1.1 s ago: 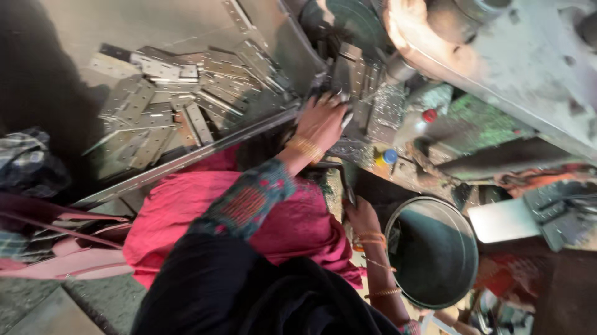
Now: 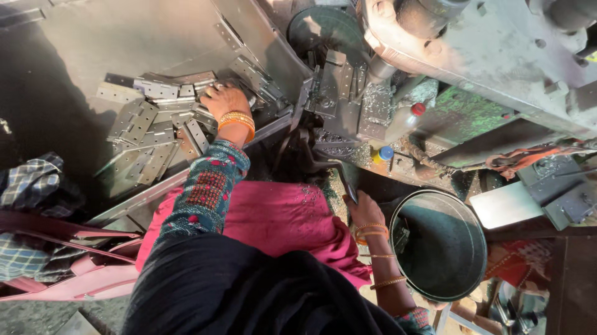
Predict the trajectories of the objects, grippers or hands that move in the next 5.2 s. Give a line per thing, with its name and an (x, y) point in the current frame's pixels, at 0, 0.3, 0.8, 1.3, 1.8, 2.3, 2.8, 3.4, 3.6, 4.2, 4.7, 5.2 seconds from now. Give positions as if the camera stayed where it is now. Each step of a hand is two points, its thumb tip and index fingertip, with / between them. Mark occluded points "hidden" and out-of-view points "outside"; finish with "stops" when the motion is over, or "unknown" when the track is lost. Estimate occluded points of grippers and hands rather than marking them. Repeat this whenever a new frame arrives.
bent metal lever handle: (348, 184) (345, 189) (345, 189) (345, 189) (345, 189) (340, 186) (345, 186) (342, 196) (345, 190) (343, 189) (342, 190) (349, 173)
perforated steel hinge: hidden hidden hidden hidden (273, 125) (281, 120) (352, 122) (351, 118) (351, 116) (348, 102) (349, 93) (348, 88)
left hand: (231, 87)/(222, 79) (248, 99)/(223, 84) (238, 106)/(233, 101) (243, 102)/(242, 104) (255, 107)/(252, 105) (262, 111)/(269, 102) (341, 143)/(341, 133) (341, 130)/(337, 131) (342, 131)/(340, 129) (348, 112)/(347, 100) (343, 115)/(348, 99) (342, 135)/(357, 123)
right hand: (346, 197)/(356, 198) (342, 199)/(352, 202) (340, 200)/(350, 204) (341, 201)/(351, 206) (340, 201)/(350, 204) (336, 198)/(347, 201) (341, 197)/(355, 201) (338, 207)/(349, 208) (343, 203)/(353, 205) (342, 201)/(351, 204) (339, 206)/(349, 203) (359, 174)/(364, 170)

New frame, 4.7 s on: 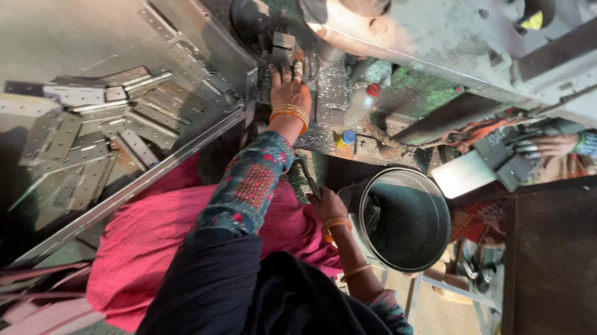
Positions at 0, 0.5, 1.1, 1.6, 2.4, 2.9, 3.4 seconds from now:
bent metal lever handle: (309, 177) (312, 160) (313, 164) (313, 164) (313, 168) (317, 171) (316, 178)
perforated steel hinge: (302, 76) (299, 71) (299, 76) (299, 74) (299, 69) stops
left hand: (299, 100)/(302, 82) (300, 122)/(314, 108) (302, 116)/(300, 95) (301, 104)/(302, 92) (300, 101)/(299, 91) (279, 108)/(278, 92) (203, 103)/(178, 77)
right hand: (307, 194)/(317, 189) (322, 160)/(326, 156) (313, 172)/(323, 165) (315, 182)/(329, 185) (314, 185)/(325, 190) (319, 185)/(327, 183) (314, 194)/(323, 194)

